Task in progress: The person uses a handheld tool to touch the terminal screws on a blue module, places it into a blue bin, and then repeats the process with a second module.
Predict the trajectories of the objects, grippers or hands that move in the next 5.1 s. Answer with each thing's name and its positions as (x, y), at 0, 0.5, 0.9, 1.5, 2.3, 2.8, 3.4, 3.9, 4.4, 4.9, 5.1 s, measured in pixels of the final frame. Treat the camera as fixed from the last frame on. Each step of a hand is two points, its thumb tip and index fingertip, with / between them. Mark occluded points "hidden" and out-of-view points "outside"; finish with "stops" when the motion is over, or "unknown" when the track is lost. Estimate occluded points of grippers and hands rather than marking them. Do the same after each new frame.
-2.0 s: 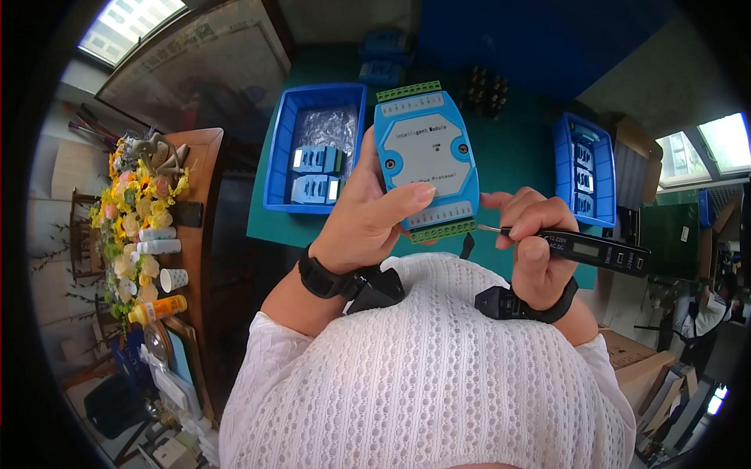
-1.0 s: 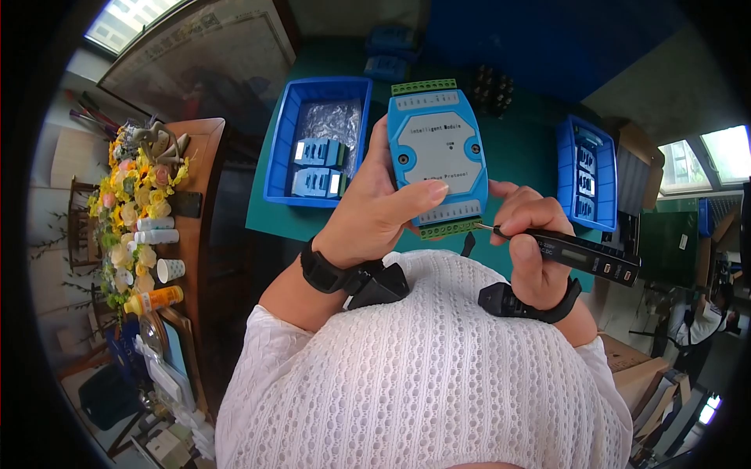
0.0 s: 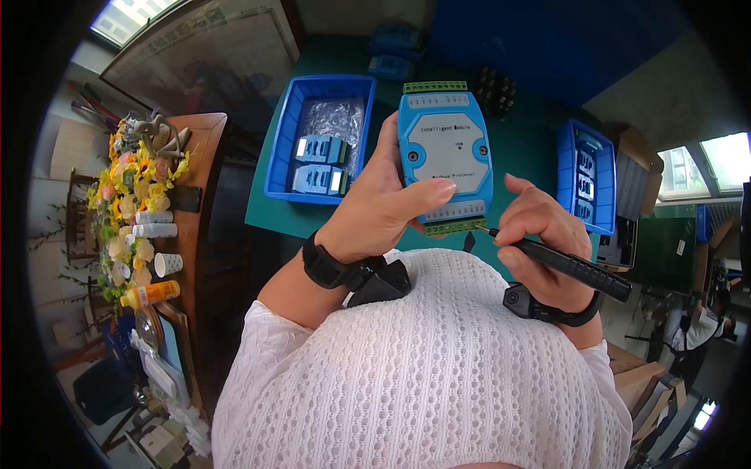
black voltage tester pen: (561, 261) (560, 270) (554, 265) (555, 255) (553, 253) (549, 251) (552, 247) (546, 249) (556, 259) (548, 266) (549, 269)
left hand: (458, 183)/(431, 114) (458, 182)/(430, 114) (457, 184)/(428, 113) (457, 183)/(428, 116) (460, 187)/(431, 121) (460, 188)/(432, 122) (462, 186)/(440, 127) (447, 176)/(418, 114) (436, 169)/(403, 110) (444, 178)/(408, 110) (444, 177)/(409, 111)
right hand: (493, 252)/(505, 241) (498, 257)/(506, 248) (493, 252)/(499, 242) (489, 250)/(499, 241) (480, 249)/(495, 240) (476, 248)/(488, 240) (478, 245)/(491, 236) (469, 244)/(491, 227) (482, 260)/(505, 235) (473, 266)/(498, 241) (475, 269)/(500, 244)

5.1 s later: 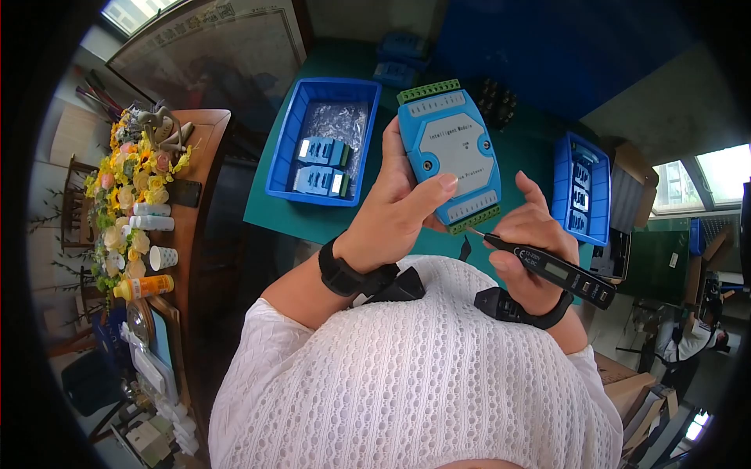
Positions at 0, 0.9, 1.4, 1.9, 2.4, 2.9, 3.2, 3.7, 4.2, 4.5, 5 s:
blue module with green terminals: (449, 156) (452, 155) (447, 154) (450, 157) (452, 163) (459, 175) (462, 173) (461, 169) stops
black voltage tester pen: (548, 265) (538, 267) (519, 288) (517, 295) (579, 236) (575, 227) (577, 224) (575, 222) (568, 221) (570, 225) (567, 229)
left hand: (452, 176)/(419, 114) (456, 176)/(421, 114) (452, 176)/(419, 114) (454, 178)/(419, 115) (416, 143)/(461, 153) (421, 148)/(471, 167) (424, 148)/(468, 165) (424, 144)/(464, 158) stops
right hand: (479, 264)/(502, 241) (470, 265)/(492, 242) (466, 261)/(479, 256) (472, 257)/(478, 261) (559, 225)/(545, 210) (553, 205)/(538, 204) (554, 203)/(539, 201) (548, 196)/(537, 199) (536, 195)/(528, 198) (539, 199)/(530, 202) (530, 203)/(527, 206)

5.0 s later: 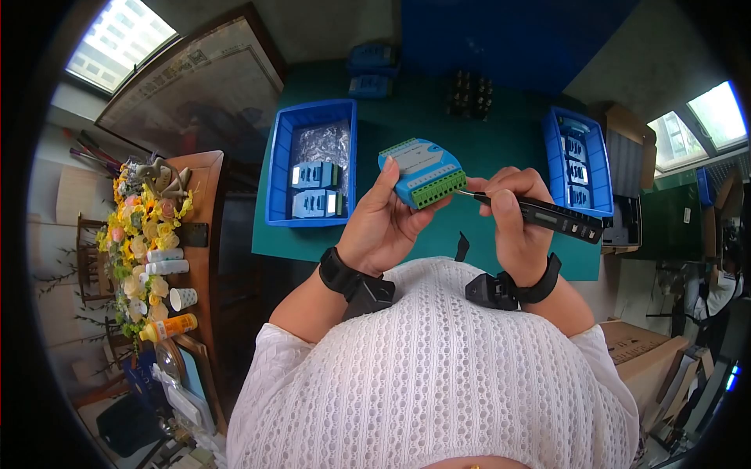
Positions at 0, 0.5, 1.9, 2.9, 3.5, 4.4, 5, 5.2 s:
blue module with green terminals: (422, 172) (422, 171) (423, 167) (421, 167) (408, 156) (443, 197) (444, 186) (445, 190)
black voltage tester pen: (537, 212) (535, 214) (527, 214) (521, 219) (544, 214) (509, 194) (510, 203) (500, 207)
left hand: (383, 160)/(426, 161) (383, 159)/(426, 160) (389, 157)/(426, 155) (391, 157)/(426, 160) (390, 161)/(400, 147) (427, 216)/(460, 216) (430, 190)/(432, 166) (435, 188)/(434, 170)
right hand: (491, 194)/(492, 197) (488, 198)/(486, 200) (474, 201)/(477, 200) (467, 209)/(469, 205) (510, 201)/(500, 192) (479, 194)/(485, 177) (474, 207)/(490, 180) (472, 202)/(486, 182)

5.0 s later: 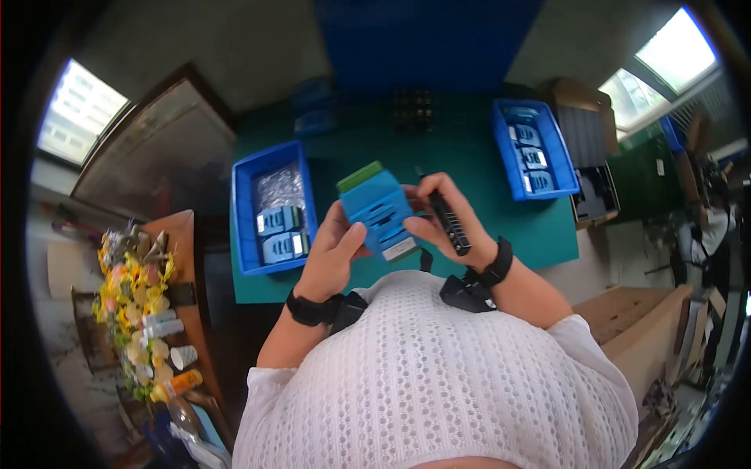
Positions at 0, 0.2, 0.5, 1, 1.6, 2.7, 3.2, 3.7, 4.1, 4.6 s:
blue module with green terminals: (378, 213) (383, 215) (384, 199) (546, 115) (532, 126) (529, 128) (529, 128) (529, 128) (529, 128) (535, 128)
black voltage tester pen: (444, 216) (437, 220) (419, 218) (558, 145) (545, 137) (516, 160) (491, 214) (471, 222) (588, 154) (538, 132)
left hand: (362, 222)/(364, 196) (370, 218)/(370, 199) (390, 202)/(383, 188) (372, 199)/(365, 185) (344, 212)/(337, 205) (243, 219)/(230, 207) (267, 230)/(272, 214) (280, 220)/(275, 196) (282, 229)/(272, 206) (316, 252)/(302, 230)
right hand: (408, 227)/(419, 198) (408, 223)/(418, 199) (403, 235)/(417, 199) (538, 140)/(561, 128) (540, 139)/(551, 130) (499, 152)/(493, 146) (467, 202)/(468, 200) (458, 213)/(461, 200) (573, 144)/(583, 140) (538, 135)/(545, 124)

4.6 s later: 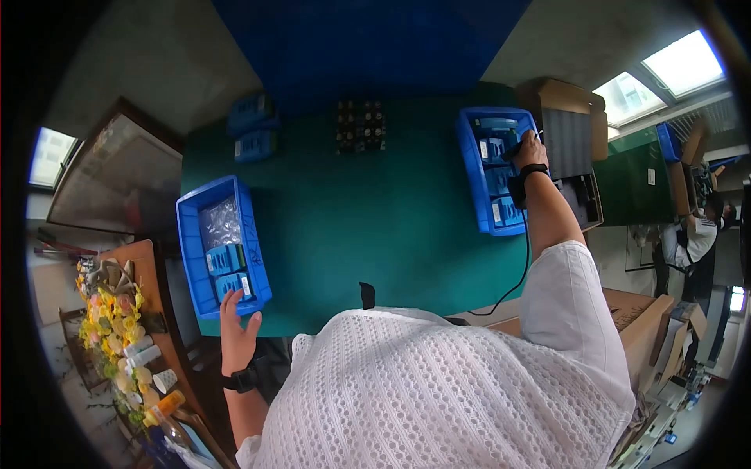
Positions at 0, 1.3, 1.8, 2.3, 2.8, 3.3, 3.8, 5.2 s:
blue module with green terminals: (513, 143) (326, 283) (255, 342) (226, 331) (211, 277) (212, 227) (217, 229) (216, 235)
black voltage tester pen: (516, 148) (403, 284) (308, 345) (256, 342) (253, 309) (382, 297) (387, 306) hidden
left hand: (255, 315)/(239, 292) (262, 324)/(265, 260) (231, 359)/(249, 302) (245, 346)/(215, 295) (213, 296)/(199, 259) (213, 246)/(200, 213) (210, 231)/(216, 206) (217, 274)/(210, 244)
right hand: (515, 151)/(525, 139) (362, 314)/(341, 212) (275, 364)/(270, 288) (259, 336)/(237, 335) (250, 306)/(234, 295) (366, 286)/(377, 281) (372, 291)/(384, 288) (509, 207)/(520, 195)

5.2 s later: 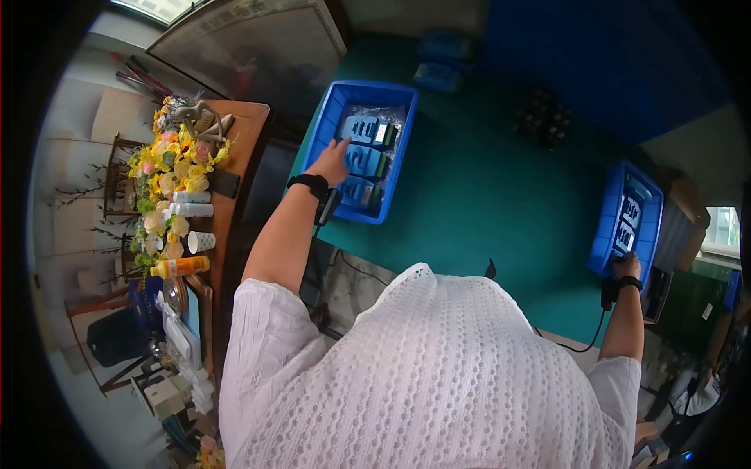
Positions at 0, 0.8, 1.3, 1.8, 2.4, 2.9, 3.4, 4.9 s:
blue module with green terminals: (620, 258) (642, 246) (523, 223) (516, 246) (469, 239) (480, 262) (472, 276) (467, 284)
black voltage tester pen: hidden (658, 268) (588, 265) (591, 273) (595, 284) (549, 283) (651, 295) (596, 332)
left hand: (342, 168)/(351, 137) (397, 147)/(397, 101) (470, 277)/(472, 178) (473, 300)/(480, 188) (430, 199)/(501, 210) (474, 271)/(487, 212) (464, 297)/(478, 221) (462, 310)/(474, 234)
right hand: (613, 261)/(625, 257) (647, 256)/(656, 245) (555, 237)/(526, 204) (535, 264)/(512, 231) (576, 250)/(580, 240) (509, 260)/(540, 245) (660, 283)/(634, 258) (553, 304)/(563, 286)

